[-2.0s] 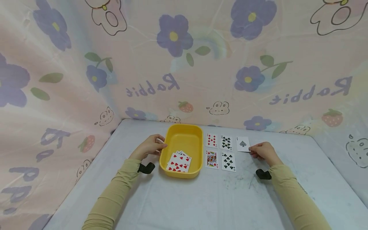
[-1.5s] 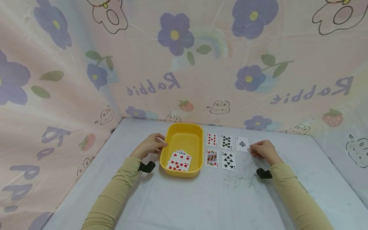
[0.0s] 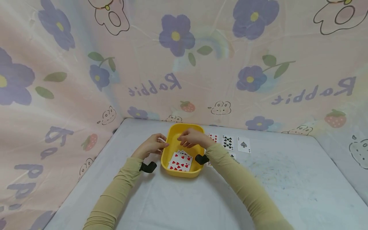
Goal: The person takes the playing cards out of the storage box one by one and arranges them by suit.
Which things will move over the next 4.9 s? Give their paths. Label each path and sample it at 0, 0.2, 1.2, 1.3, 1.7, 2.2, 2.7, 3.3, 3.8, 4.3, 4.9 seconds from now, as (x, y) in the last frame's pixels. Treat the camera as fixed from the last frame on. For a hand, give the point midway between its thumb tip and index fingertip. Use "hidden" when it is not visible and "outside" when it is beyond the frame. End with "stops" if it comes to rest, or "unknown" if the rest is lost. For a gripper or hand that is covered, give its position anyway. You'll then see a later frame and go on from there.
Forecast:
jack of spades card: (182, 154) (182, 154) (181, 157) (181, 158) (181, 156) (180, 156) (184, 150) (195, 137) (217, 140) (233, 146) (247, 160)
right hand: (180, 141) (180, 144) (180, 149) (180, 150) (180, 151) (183, 151) (190, 143) (206, 139) (225, 149) (242, 155) (256, 171)

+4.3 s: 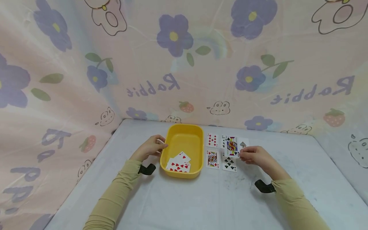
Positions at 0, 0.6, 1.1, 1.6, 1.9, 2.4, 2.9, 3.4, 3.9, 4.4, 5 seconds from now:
jack of spades card: (232, 146) (246, 161) (246, 163) stops
three of hearts card: (182, 158) (182, 158) (182, 158) (182, 158) (182, 158) (182, 158) (182, 158) (179, 160) (178, 158) (185, 143) (217, 133)
right hand: (241, 155) (255, 171) (257, 172) (259, 172) (250, 155) (202, 137) (182, 145) (179, 150) (181, 154) (194, 140) (227, 138)

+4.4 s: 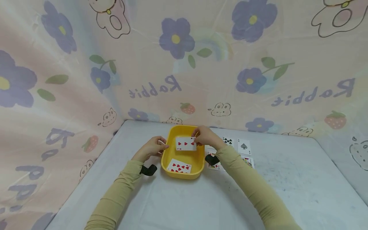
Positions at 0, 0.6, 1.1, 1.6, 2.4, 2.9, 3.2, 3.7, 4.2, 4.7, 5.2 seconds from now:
three of hearts card: (186, 144) (217, 134) (247, 138) (259, 145) (260, 149) stops
right hand: (195, 141) (228, 139) (257, 144) (267, 152) (270, 157) (271, 157) (271, 157) (240, 134) (191, 137) (180, 148) (180, 156)

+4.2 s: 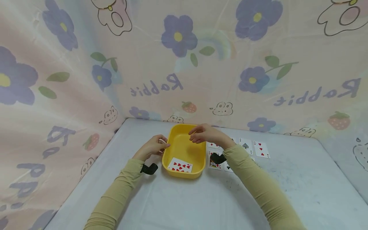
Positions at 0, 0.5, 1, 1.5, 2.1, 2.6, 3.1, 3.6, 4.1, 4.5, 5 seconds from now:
nine of hearts card: (181, 167) (181, 167) (181, 167) (181, 166) (184, 149) (188, 142) (199, 139) (227, 143) (254, 154) (266, 165) (269, 169)
right hand: (193, 136) (182, 147) (181, 155) (180, 159) (188, 146) (192, 140) (205, 136) (235, 139) (260, 153) (273, 164) (278, 170)

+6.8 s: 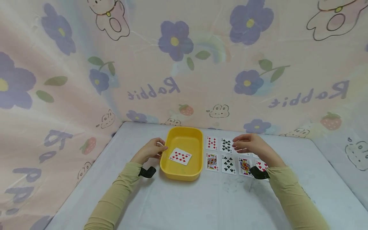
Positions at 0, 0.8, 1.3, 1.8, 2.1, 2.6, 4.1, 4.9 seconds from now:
ten of diamonds card: (181, 157) (181, 157) (179, 165) (182, 171) (183, 169) (182, 169) (182, 159) (183, 145)
right hand: (237, 143) (181, 142) (176, 155) (177, 165) (180, 166) (180, 167) (180, 155) (185, 140)

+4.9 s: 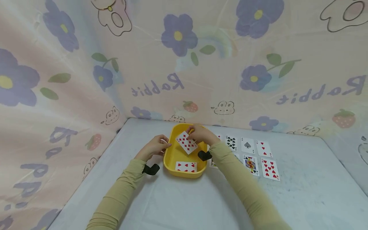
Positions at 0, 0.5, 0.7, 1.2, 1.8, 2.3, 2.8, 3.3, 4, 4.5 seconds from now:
ten of diamonds card: (187, 142) (198, 140) (208, 145) (219, 171) (218, 183) stops
right hand: (189, 138) (207, 136) (218, 141) (230, 167) (226, 180) (225, 179) (222, 162) (187, 149) (177, 164) (179, 156)

